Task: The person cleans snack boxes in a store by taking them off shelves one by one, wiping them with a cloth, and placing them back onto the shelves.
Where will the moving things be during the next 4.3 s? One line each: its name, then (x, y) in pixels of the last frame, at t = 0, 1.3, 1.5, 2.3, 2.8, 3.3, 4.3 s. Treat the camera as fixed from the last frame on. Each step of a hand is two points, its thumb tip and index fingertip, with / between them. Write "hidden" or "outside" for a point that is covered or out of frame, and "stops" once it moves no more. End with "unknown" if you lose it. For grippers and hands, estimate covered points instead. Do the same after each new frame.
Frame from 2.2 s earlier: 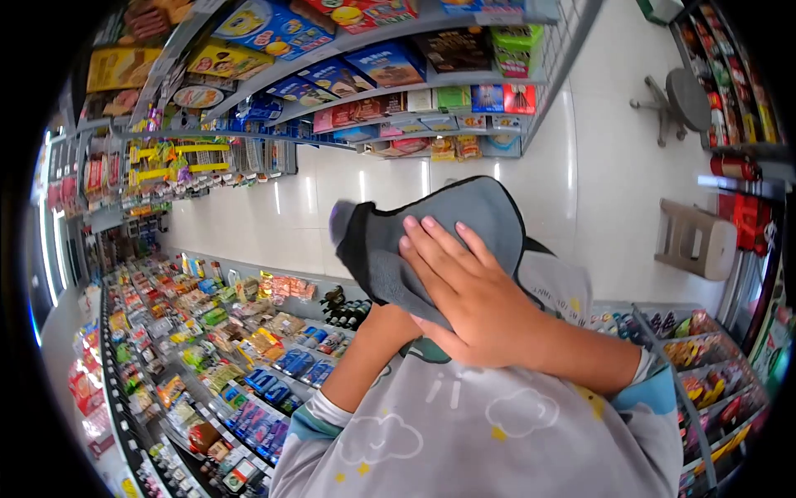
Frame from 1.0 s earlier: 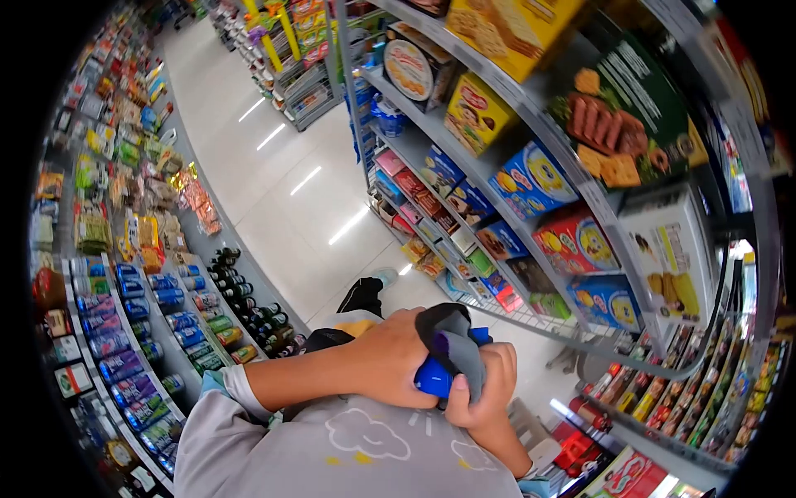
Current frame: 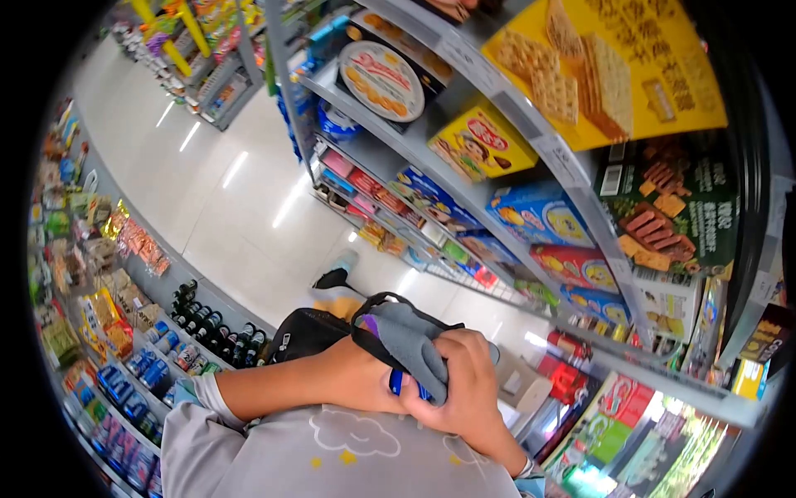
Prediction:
gray and purple cleaning cloth: (408, 339) (506, 367) (500, 353) (496, 353) (494, 336) (492, 328) (504, 339)
blue Oreo snack box: (404, 382) (479, 369) (473, 370) (460, 368) (460, 348) (458, 338) (468, 348)
left hand: (425, 396)/(436, 370) (446, 393)/(489, 336) (447, 398)/(494, 334) (447, 372)/(470, 322) (461, 306)/(465, 307) (461, 295)/(459, 299) (469, 332)/(482, 302)
right hand: (410, 379)/(434, 345) (513, 374)/(514, 361) (500, 370)/(495, 352) (506, 374)/(487, 352) (497, 364)/(483, 334) (443, 375)/(481, 327) (453, 381)/(488, 334)

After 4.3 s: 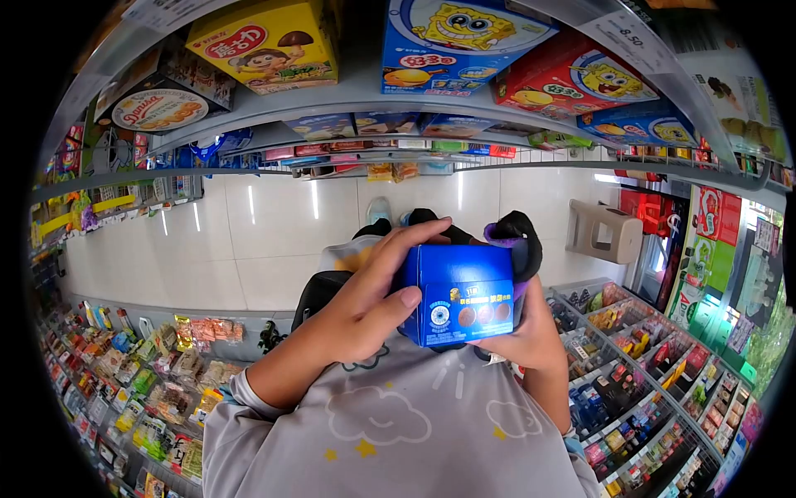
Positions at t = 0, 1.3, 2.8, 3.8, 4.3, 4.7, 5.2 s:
gray and purple cleaning cloth: (519, 247) (513, 275) (483, 265) (527, 258) (479, 260) (439, 272) (428, 268)
blue Oreo snack box: (458, 295) (469, 314) (409, 273) (473, 275) (424, 289) (383, 261) (372, 254)
left hand: (424, 291)/(442, 222) (459, 335)/(462, 262) (367, 237)/(395, 228) (461, 305)/(443, 224) (414, 273)/(397, 213) (362, 227)/(361, 218) (348, 219)/(361, 224)
right hand: (467, 341)/(496, 248) (479, 331)/(509, 261) (440, 334)/(480, 236) (483, 307)/(512, 249) (445, 289)/(467, 253) (414, 301)/(455, 241) (378, 311)/(439, 238)

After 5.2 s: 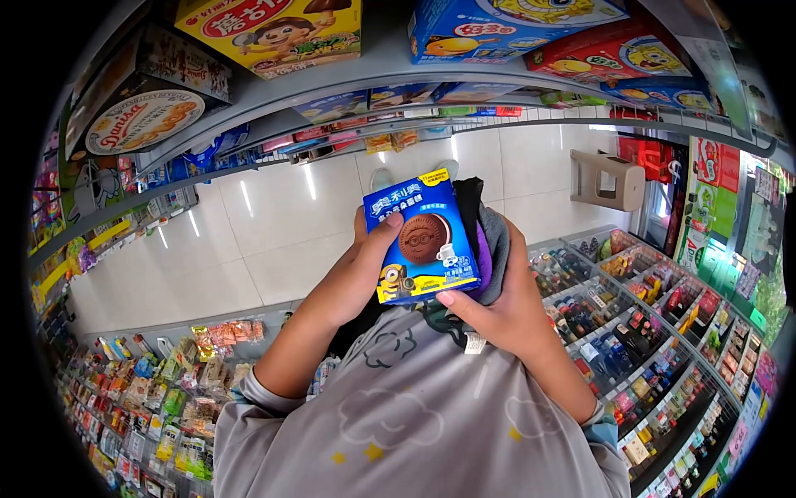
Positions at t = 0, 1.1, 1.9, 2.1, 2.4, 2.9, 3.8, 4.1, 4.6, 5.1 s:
gray and purple cleaning cloth: (485, 247) (513, 218) (561, 223) (535, 217) (513, 211) (489, 218) (495, 217) stops
blue Oreo snack box: (420, 239) (445, 231) (543, 276) (492, 308) (385, 280) (268, 192) (269, 144) (271, 139) (274, 137) (275, 134)
left hand: (391, 206)/(395, 206) (430, 234)/(372, 188) (543, 303)/(557, 291) (509, 325)/(489, 334) (428, 296)/(322, 307) (299, 219)/(221, 219) (308, 162)/(233, 170) (313, 149)/(233, 159) (268, 120)/(234, 148) (253, 110)/(243, 149)
right hand: (440, 300)/(489, 213) (490, 260)/(494, 189) (586, 212)/(567, 190) (550, 196)/(540, 184) (530, 191)/(527, 188) (498, 214)/(488, 215) (502, 219)/(494, 218) stops

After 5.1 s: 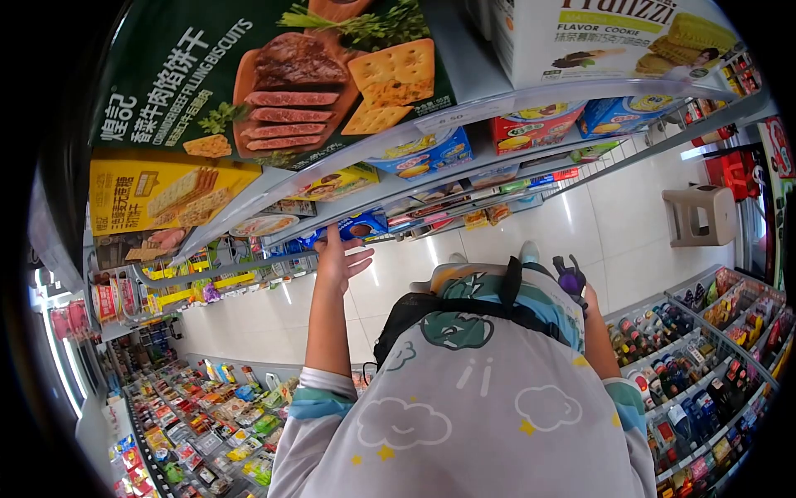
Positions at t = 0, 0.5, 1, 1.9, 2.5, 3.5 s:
gray and purple cleaning cloth: (570, 279) (568, 278) (568, 280) (570, 288) (568, 288) (538, 302)
left hand: (333, 216)/(335, 237) (330, 218)/(348, 225) (335, 214)/(344, 227) (337, 214)/(344, 225) (339, 222)/(343, 232) (515, 328)/(527, 292)
right hand: (576, 276)/(568, 278) (574, 276)/(567, 277) (573, 277)/(567, 278) (576, 283)/(567, 285) (576, 284)/(566, 287) (559, 335)/(548, 305)

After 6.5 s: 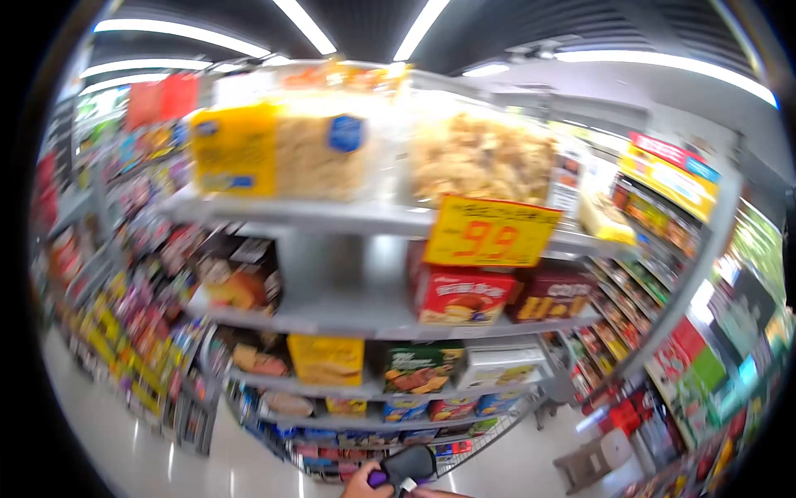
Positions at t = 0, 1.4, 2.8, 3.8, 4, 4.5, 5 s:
gray and purple cleaning cloth: (404, 468) (574, 492) (595, 94) (572, 131) (568, 132) (568, 137) (580, 177)
left hand: (391, 483)/(381, 463) outside/(585, 485) (549, 123)/(514, 110) (539, 160)/(500, 118) (539, 157)/(499, 119) (542, 171)/(500, 125) (538, 169)/(503, 122)
right hand: outside/(404, 496) (574, 475)/(544, 483) (610, 122)/(614, 105) (563, 179)/(584, 161) (563, 179)/(580, 154) (560, 176)/(575, 154) (557, 171)/(577, 149)

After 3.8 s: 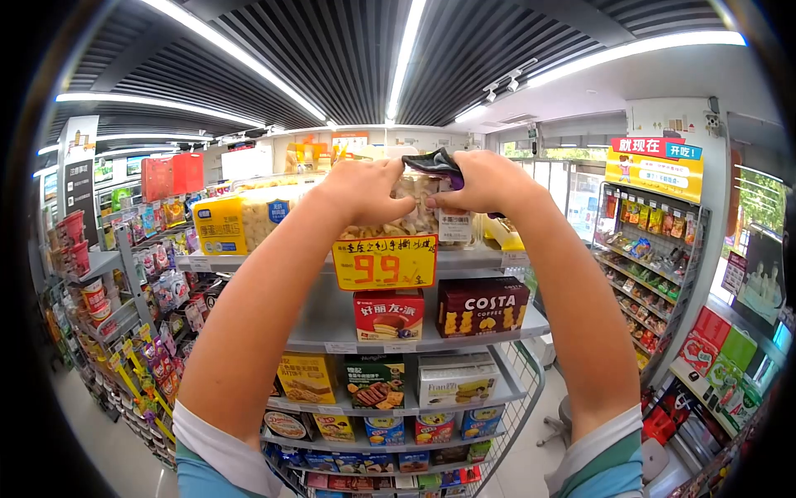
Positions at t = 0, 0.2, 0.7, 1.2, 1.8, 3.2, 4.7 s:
gray and purple cleaning cloth: (438, 167) (436, 169) (439, 172) (461, 201) (456, 203) (449, 497) outside
left hand: (409, 199)/(385, 175) (408, 197)/(385, 175) (409, 207)/(385, 180) (408, 206)/(387, 177) (406, 204)/(386, 178) outside/(418, 487) (372, 494)/(375, 486)
right hand: (432, 208)/(464, 186) (433, 208)/(460, 182) (432, 207)/(457, 184) (430, 203)/(460, 178) (432, 203)/(459, 172) (459, 491)/(460, 476) (472, 491)/(472, 483)

